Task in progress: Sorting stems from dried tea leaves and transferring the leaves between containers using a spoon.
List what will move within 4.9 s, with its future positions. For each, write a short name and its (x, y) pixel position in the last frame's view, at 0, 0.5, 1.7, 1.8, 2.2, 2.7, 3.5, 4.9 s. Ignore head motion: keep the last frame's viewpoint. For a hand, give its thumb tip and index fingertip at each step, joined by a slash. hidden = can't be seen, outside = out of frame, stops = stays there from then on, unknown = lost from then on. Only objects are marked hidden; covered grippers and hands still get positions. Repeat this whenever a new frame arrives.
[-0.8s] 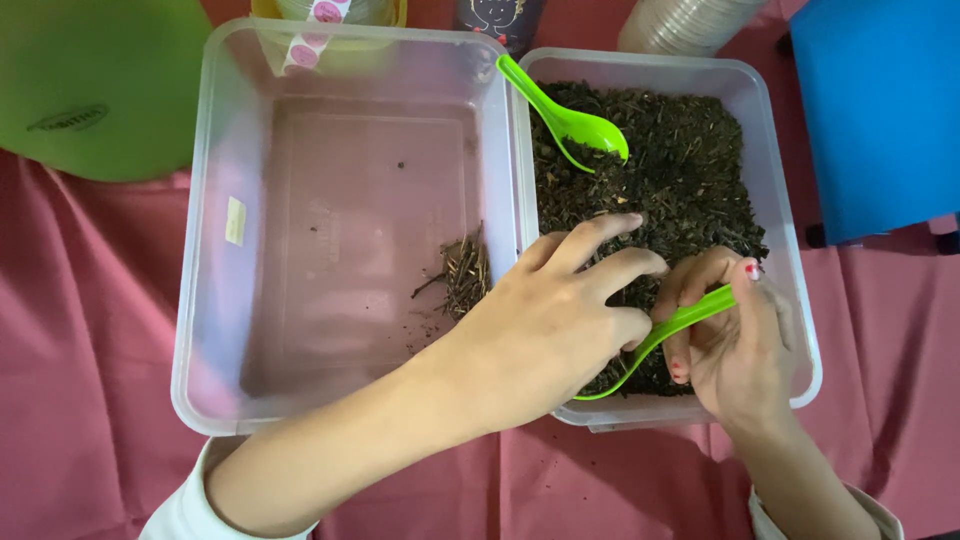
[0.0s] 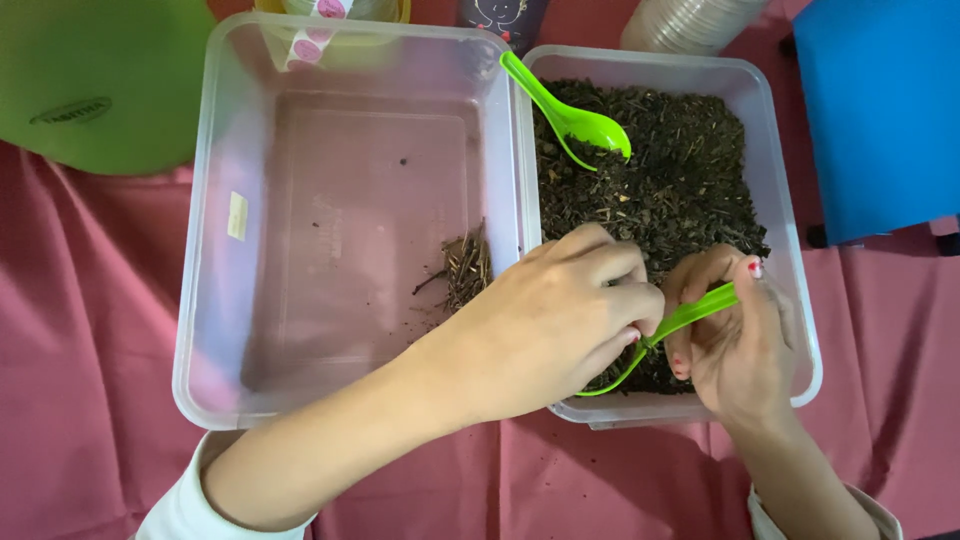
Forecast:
left hand: (634, 327)/(635, 336) (626, 329)/(619, 344) (621, 325)/(626, 340) (620, 326)/(624, 336) (612, 329)/(615, 340) (616, 341)/(610, 350) (618, 334)/(614, 346) (606, 334)/(608, 338)

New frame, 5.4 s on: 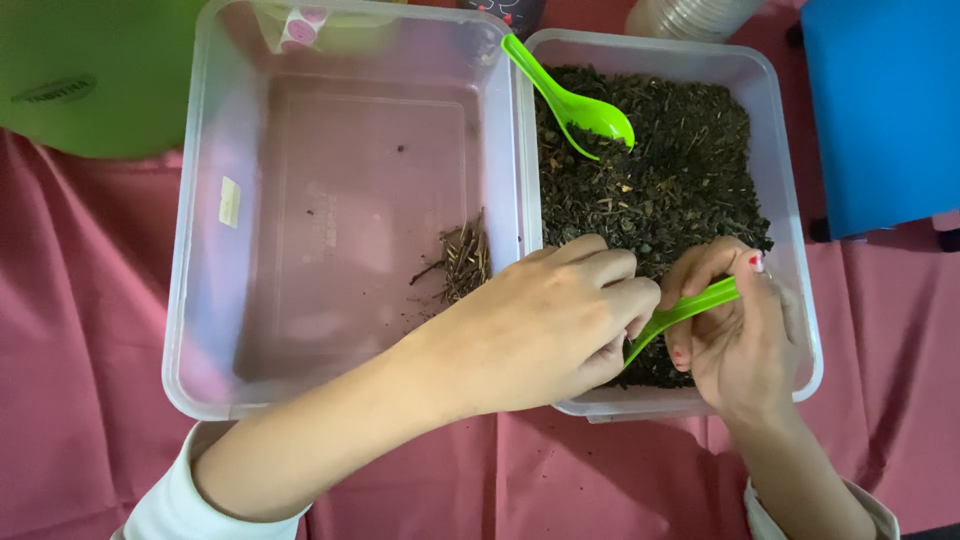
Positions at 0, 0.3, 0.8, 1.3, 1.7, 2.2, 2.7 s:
left hand: (612, 323)/(612, 333) (615, 323)/(616, 326) (617, 318)/(627, 328) (624, 324)/(633, 338) (627, 337)/(624, 338) (624, 306)/(629, 314) (624, 313)/(634, 322)

